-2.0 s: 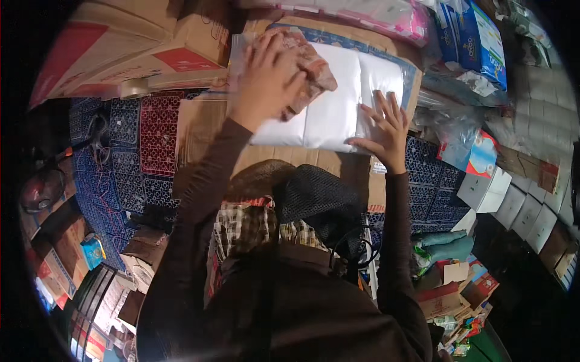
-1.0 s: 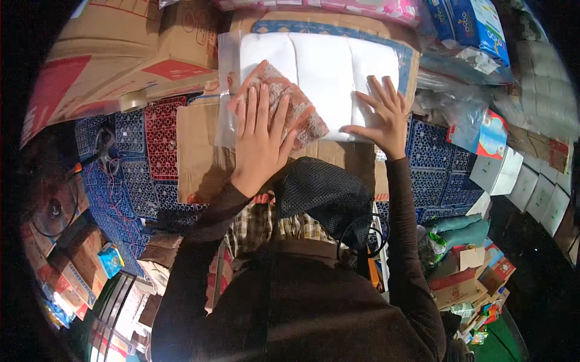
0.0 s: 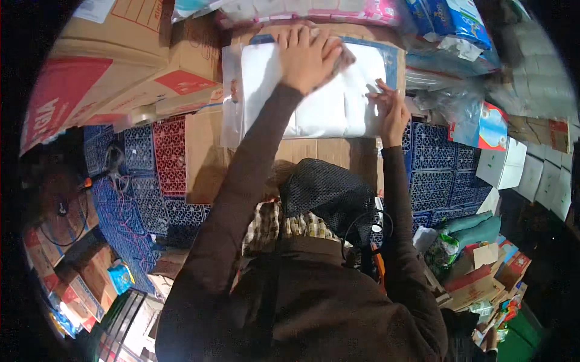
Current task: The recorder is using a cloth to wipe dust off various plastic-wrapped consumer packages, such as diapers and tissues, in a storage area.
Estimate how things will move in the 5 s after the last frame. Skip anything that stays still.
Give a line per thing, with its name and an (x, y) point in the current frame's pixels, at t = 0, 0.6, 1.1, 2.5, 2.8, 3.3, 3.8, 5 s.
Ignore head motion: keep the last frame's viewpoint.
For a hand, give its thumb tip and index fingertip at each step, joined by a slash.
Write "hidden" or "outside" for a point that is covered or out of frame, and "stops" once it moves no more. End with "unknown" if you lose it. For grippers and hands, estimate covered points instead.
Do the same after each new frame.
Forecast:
reddish-brown patterned cloth: (328, 60) (297, 94) (342, 83) (346, 72) (314, 101) (311, 93) (406, 78) (340, 78)
white and teal Caysi dry wipes pack: (313, 91) (313, 91) (313, 91) (313, 91) (313, 91) (313, 91) (323, 65) (306, 70)
left hand: (336, 52)/(326, 31) (322, 111)/(321, 81) (274, 76)/(268, 52) (261, 74)/(245, 54) (260, 75)/(246, 54) (263, 77)/(243, 57) (236, 76)/(224, 55) (260, 96)/(237, 85)
right hand: (397, 92)/(375, 92) (396, 94)/(374, 94) (367, 90)/(372, 67) (331, 66)/(337, 47) (311, 124)/(299, 101) (304, 108)/(302, 98) (434, 73)/(415, 69) (324, 102)/(328, 74)

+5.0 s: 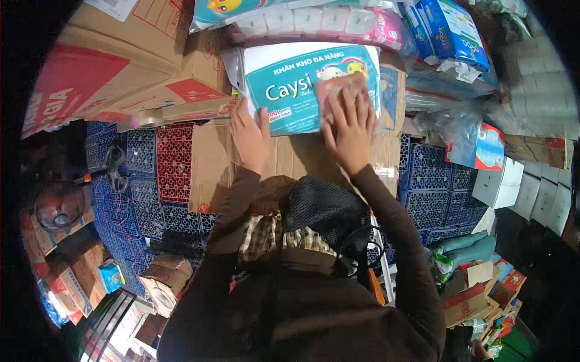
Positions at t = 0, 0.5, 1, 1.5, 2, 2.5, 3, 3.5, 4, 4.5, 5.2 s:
reddish-brown patterned cloth: (343, 98) (353, 68) (353, 72) (333, 82) (312, 117) (333, 81) (292, 113) (281, 128) (307, 87) (334, 86) (347, 85)
left hand: (265, 111)/(244, 98) (262, 112)/(244, 99) (261, 112)/(246, 99) (264, 113)/(248, 101) (303, 117)/(273, 90) (356, 59)/(344, 35) (299, 84)/(265, 63) (293, 112)/(262, 83) (325, 59)/(295, 34) (347, 63)/(332, 38) (375, 82)/(361, 52)
right hand: (326, 120)/(332, 94) (341, 60)/(348, 46) (344, 65)/(350, 45) (323, 92)/(326, 67) (349, 104)/(367, 78) (363, 102)/(376, 84) (360, 121)/(371, 107) (361, 121)/(371, 105) (362, 118)/(372, 104) (361, 118)/(370, 103) (365, 118)/(371, 104)

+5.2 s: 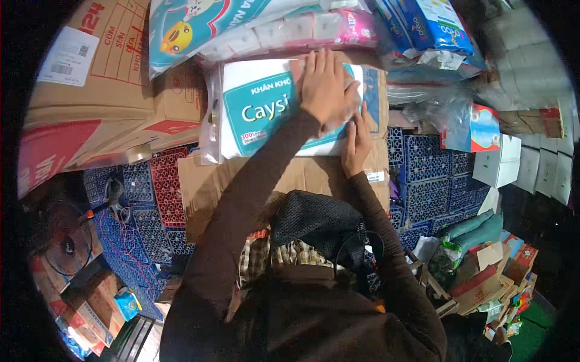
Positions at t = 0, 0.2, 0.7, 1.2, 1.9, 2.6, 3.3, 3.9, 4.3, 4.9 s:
reddish-brown patterned cloth: (326, 92) (334, 96) (244, 140) (221, 141) (246, 141) (249, 144) (302, 171) (296, 126) (300, 114) (289, 145)
white and teal Caysi dry wipes pack: (292, 109) (292, 109) (290, 106) (328, 140) outside hidden hidden hidden hidden hidden
blue KoKoo diaper pack: (437, 25) (437, 25) (437, 25) (437, 25) (437, 25) (421, 38) (316, 129) (307, 125) stops
left hand: (355, 84)/(336, 54) (357, 100)/(344, 67) (253, 122)/(232, 107) (200, 142)/(213, 130) (239, 135)/(257, 140) (220, 143)/(233, 130) (299, 169)/(299, 128) (314, 130)/(277, 95) (321, 101)/(271, 82) (313, 147)/(282, 116)
right hand: (350, 123)/(354, 108) (353, 123)/(361, 109) (343, 119)/(356, 108) (400, 150)/(402, 132) outside (436, 69)/(445, 54) (398, 146)/(371, 143) (360, 127)/(359, 111) stops

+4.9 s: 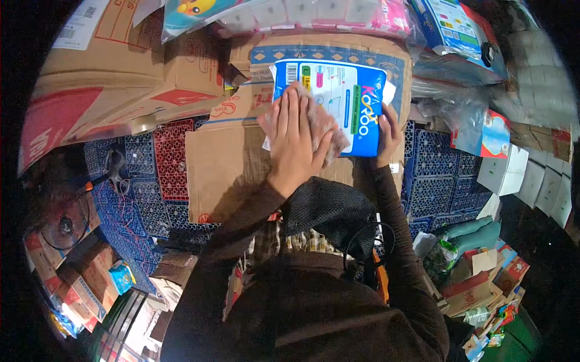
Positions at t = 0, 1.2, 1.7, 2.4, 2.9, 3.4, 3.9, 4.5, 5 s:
reddish-brown patterned cloth: (306, 127) (365, 90) (341, 70) (333, 77) (356, 88) (352, 114) (420, 95) (359, 99) (353, 82)
blue KoKoo diaper pack: (328, 109) (328, 109) (328, 109) (328, 109) (328, 109) (328, 109) (347, 81) (324, 99) (325, 101)
left hand: (331, 132)/(303, 96) (350, 50)/(359, 30) (320, 91)/(313, 63) (316, 96)/(313, 69) (298, 96)/(275, 72) (298, 96)/(271, 75) (280, 116)/(272, 87) (266, 124)/(255, 111) (379, 89)/(359, 49)
right hand: (382, 116)/(382, 102) (401, 113)/(397, 103) (338, 59)/(340, 54) (328, 74)/(337, 55) (351, 90)/(349, 78) (359, 122)/(359, 107) (436, 97)/(417, 82) (457, 124)/(421, 79) (369, 140)/(369, 129)

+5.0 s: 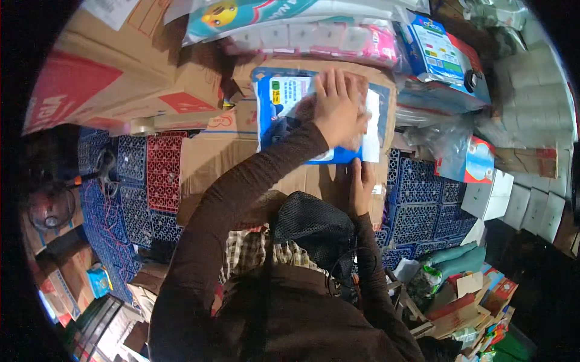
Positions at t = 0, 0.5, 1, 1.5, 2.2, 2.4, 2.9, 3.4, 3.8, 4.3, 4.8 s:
reddish-brown patterned cloth: (343, 107) (319, 141) (330, 122) (329, 130) (330, 104) (312, 121) (320, 102) (256, 116) (257, 120) stops
blue KoKoo diaper pack: (313, 118) (313, 118) (313, 118) (313, 118) (313, 118) (313, 118) (313, 118) (314, 119) (438, 148) (485, 58) (412, 50)
left hand: (366, 113)/(350, 76) (338, 174)/(328, 129) (327, 139)/(328, 121) (359, 103)/(351, 80) (367, 95)/(360, 75) (347, 134)/(347, 104) (336, 86)/(330, 72) (250, 98)/(264, 95) (247, 103)/(256, 105) stops
right hand: (354, 162)/(355, 152) (349, 162)/(352, 155) (350, 161)/(354, 152) (350, 164)/(351, 164) (351, 162)/(354, 159) (349, 164)/(354, 158) (367, 159)/(362, 150) (376, 143)/(375, 137) (489, 196)/(492, 184) (492, 101)/(502, 102) (434, 98)/(422, 91)

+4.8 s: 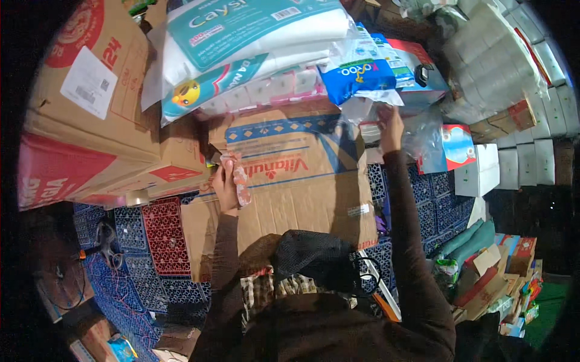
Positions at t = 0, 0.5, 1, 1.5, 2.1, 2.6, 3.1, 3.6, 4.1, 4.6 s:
reddish-brown patterned cloth: (239, 179) (240, 179) (240, 176) (205, 193) (264, 173) (281, 198) (287, 171) (291, 174) (290, 174) (291, 166)
blue KoKoo diaper pack: (395, 63) (403, 52) (454, 79) (280, 178) stops
left hand: (227, 161)/(235, 160) (229, 161)/(238, 155) (228, 159)/(235, 160) (237, 157)/(227, 141) (232, 169)/(230, 154) (232, 173)/(230, 156) (232, 170)/(230, 155) (114, 304)/(89, 188) (89, 281)/(80, 198) (104, 243)/(107, 175)
right hand: (392, 106)/(381, 103) (401, 65)/(406, 70) (503, 138)/(510, 131) (330, 162)/(331, 159) (262, 182)/(252, 156) (281, 209)/(275, 185) (282, 184)/(279, 158) (286, 187)/(284, 164) (286, 187)/(284, 164) unknown

